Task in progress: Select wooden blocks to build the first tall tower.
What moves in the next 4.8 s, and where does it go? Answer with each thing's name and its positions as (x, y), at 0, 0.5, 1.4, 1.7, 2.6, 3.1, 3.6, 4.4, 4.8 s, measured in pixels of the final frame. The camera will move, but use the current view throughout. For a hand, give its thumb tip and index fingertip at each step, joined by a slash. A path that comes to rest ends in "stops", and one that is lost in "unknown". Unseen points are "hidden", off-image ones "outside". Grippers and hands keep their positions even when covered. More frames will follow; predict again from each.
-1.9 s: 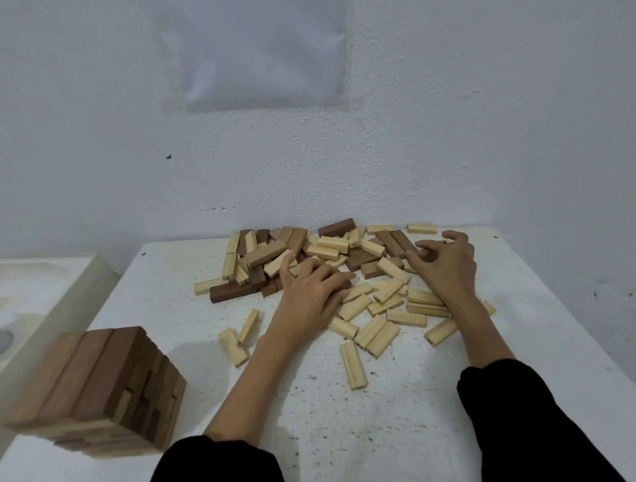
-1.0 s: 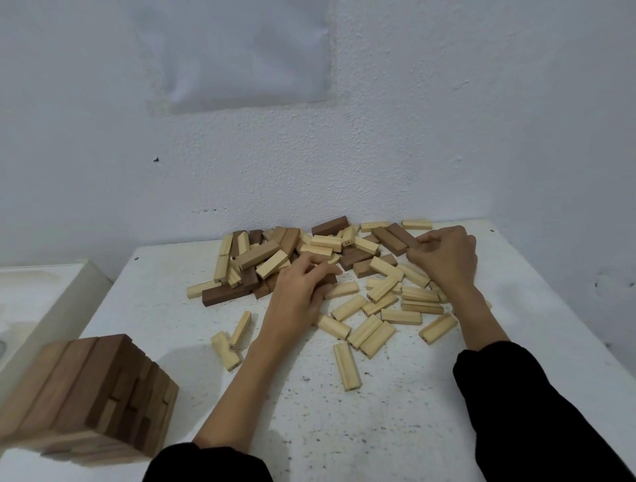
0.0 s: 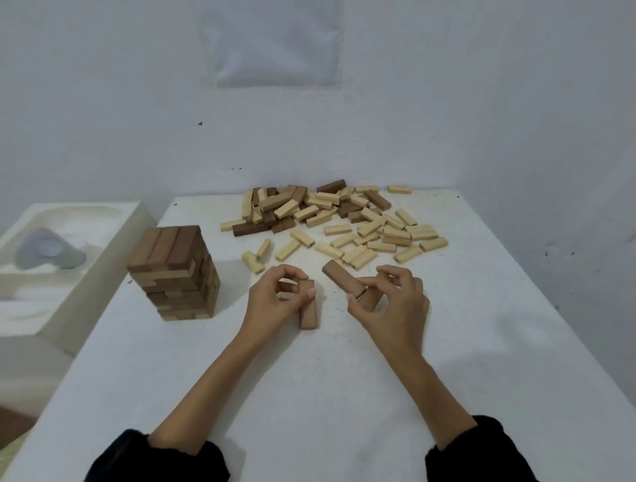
medium brown wooden block: (308, 303) (292, 355) (314, 338) (312, 342) (312, 325) (311, 328) (319, 327) (312, 326) (309, 323)
brown wooden block: (343, 277) (334, 338) (340, 340) (336, 344) (329, 333) (328, 333) (333, 336) (320, 340) (318, 338)
tan brown wooden block: (370, 297) (367, 358) (360, 338) (354, 341) (348, 343) (348, 343) (348, 349) (331, 358) (324, 356)
left hand: (313, 289)/(305, 280) (308, 346)/(300, 321) (347, 377)/(328, 299) (317, 378)/(320, 302) (343, 374)/(345, 352) (338, 371)/(347, 365) (326, 364)/(331, 348) (313, 371)/(312, 302) (314, 374)/(292, 287)
right hand: (348, 301)/(358, 283) (337, 363)/(353, 345) (355, 369)/(347, 314) (349, 378)/(343, 311) (359, 346)/(351, 324) (345, 302)/(314, 302) (351, 310)/(329, 300) (332, 375)/(324, 316) (323, 385)/(339, 294)

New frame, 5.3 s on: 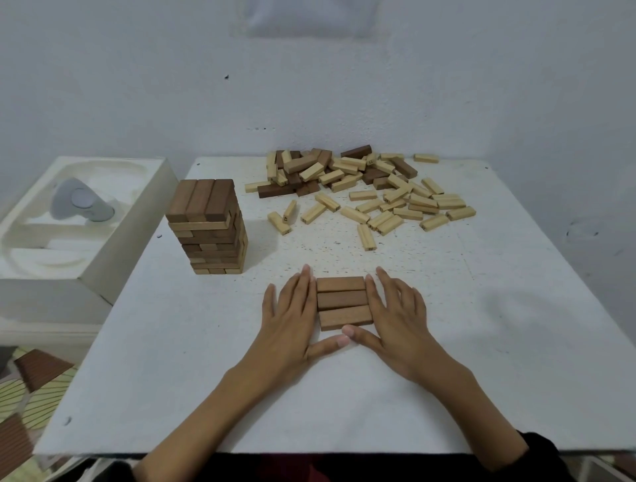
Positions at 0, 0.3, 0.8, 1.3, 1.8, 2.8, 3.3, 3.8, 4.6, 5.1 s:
left hand: (345, 340)/(314, 266) (339, 338)/(316, 261) (338, 332)/(315, 255) (355, 345)/(321, 264) (341, 327)/(331, 260) (344, 322)/(322, 261) (346, 327)/(331, 264) (341, 319)/(323, 265) (338, 321)/(331, 283) (337, 329)/(326, 257)
right hand: (357, 333)/(366, 267) (355, 338)/(366, 262) (366, 326)/(370, 257) (355, 306)/(376, 296) (359, 332)/(361, 266) (359, 326)/(355, 266) (359, 325)/(356, 265) (373, 300)/(377, 254) (388, 295)/(382, 260) (356, 332)/(360, 261)

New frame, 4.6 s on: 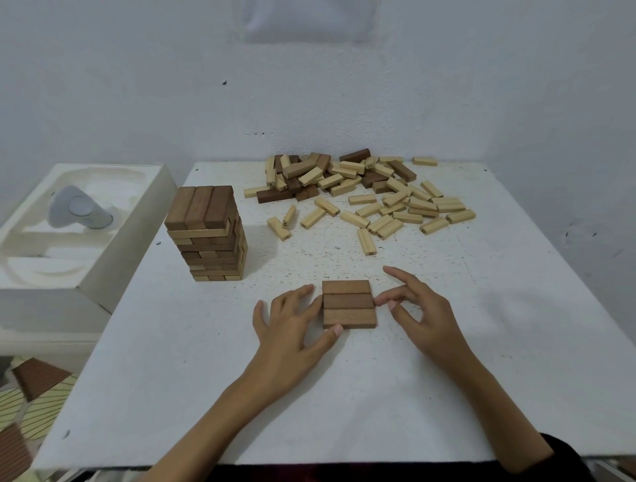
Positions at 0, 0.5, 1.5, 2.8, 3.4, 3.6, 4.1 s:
medium brown wooden block: (347, 286) (347, 286) (292, 214) (200, 183) stops
brown wooden block: (348, 300) (349, 301) (294, 230) (198, 194) stops
tan brown wooden block: (350, 318) (350, 318) (296, 248) (194, 207) stops
left hand: (340, 328)/(332, 289) (339, 336)/(326, 263) (274, 263)/(280, 210) (176, 222)/(193, 167) (115, 174)/(172, 180) (129, 178)/(190, 182) (134, 178)/(188, 180)
right hand: (389, 301)/(382, 266) (357, 338)/(360, 266) (307, 261)/(295, 199) (199, 222)/(210, 161) (234, 181)/(214, 173) (229, 180)/(226, 180) (219, 185)/(221, 184)

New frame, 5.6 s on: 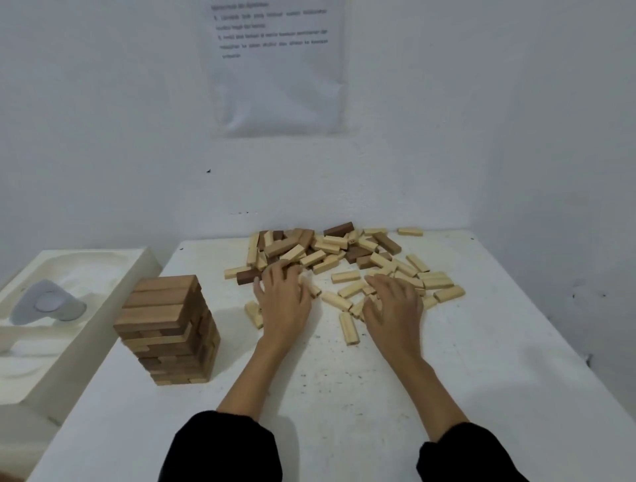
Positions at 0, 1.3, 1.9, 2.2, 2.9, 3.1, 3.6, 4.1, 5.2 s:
orange-brown wooden block: hidden (277, 266) (286, 269) (295, 275) (334, 287) (359, 308) (360, 344) (351, 367) (321, 387)
dark brown wooden block: hidden hidden hidden hidden hidden hidden (311, 381) (314, 408) (307, 404)
dark reddish-brown wooden block: (249, 276) (262, 272) (263, 274) (265, 276) (295, 269) (314, 293) (310, 412) (311, 430) (309, 427)
left hand: (301, 283)/(299, 271) (246, 273)/(255, 265) (256, 279)/(257, 265) (265, 279)/(258, 270) (292, 280)/(293, 261) (318, 300)/(316, 284) (313, 419)/(324, 394) (305, 404)/(330, 397) (303, 476)/(276, 361)
right hand: (368, 298)/(365, 283) (283, 276)/(284, 268) (294, 287)/(295, 274) (296, 287)/(308, 277) (331, 300)/(343, 286) (357, 321)/(368, 307) (357, 350)/(367, 336) (346, 374)/(354, 354) (327, 467)/(352, 351)

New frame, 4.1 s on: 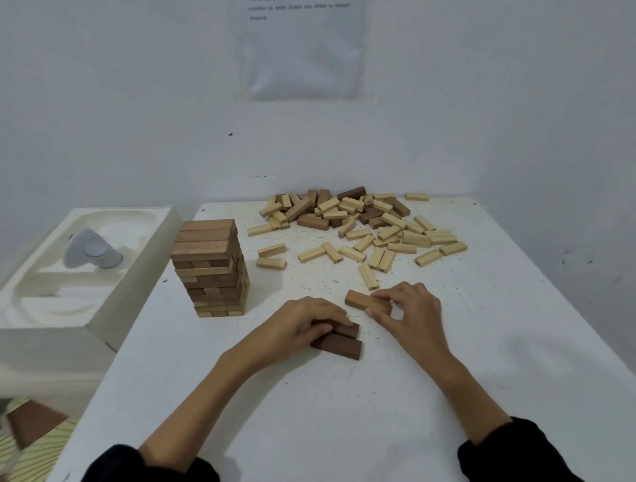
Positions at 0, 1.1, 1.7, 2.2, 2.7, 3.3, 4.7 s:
orange-brown wooden block: (368, 303) (346, 311) (337, 311) (339, 310) (339, 310) (340, 309) (327, 311)
left hand: (331, 326)/(352, 321) (337, 367)/(304, 295) (333, 359)/(311, 296) (337, 362)/(316, 286) (338, 366)/(311, 290) (340, 371)/(314, 298) (337, 360)/(328, 306)
right hand: (363, 308)/(370, 293) (357, 360)/(369, 288) (352, 361)/(357, 295) (352, 361)/(355, 287) (356, 358)/(369, 289) (358, 375)/(366, 299) (350, 340)/(347, 286)

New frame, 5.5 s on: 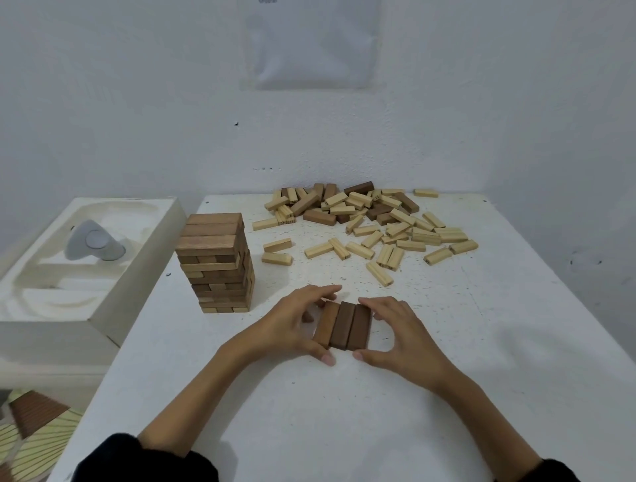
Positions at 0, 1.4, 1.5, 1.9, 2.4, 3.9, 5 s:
orange-brown wooden block: (326, 324) (330, 315) (331, 309) (322, 276) (217, 213) (190, 223) (190, 223)
dark brown wooden block: (343, 325) (347, 317) (349, 311) (344, 278) (238, 214) (209, 223) (209, 223)
dark reddish-brown wooden block: (360, 327) (365, 317) (367, 311) (366, 278) (260, 214) (228, 223) (228, 223)
left hand: (333, 359)/(342, 286) (344, 344)/(348, 291) (344, 337)/(350, 282) (340, 306)/(347, 236) (228, 239)/(242, 178) (194, 217)/(209, 179) (358, 254)/(353, 232)
right hand: (347, 352)/(354, 295) (350, 345)/(349, 290) (351, 339)/(349, 283) (349, 309)/(341, 246) (238, 242)/(243, 187) (221, 225)/(226, 188) (386, 272)/(383, 254)

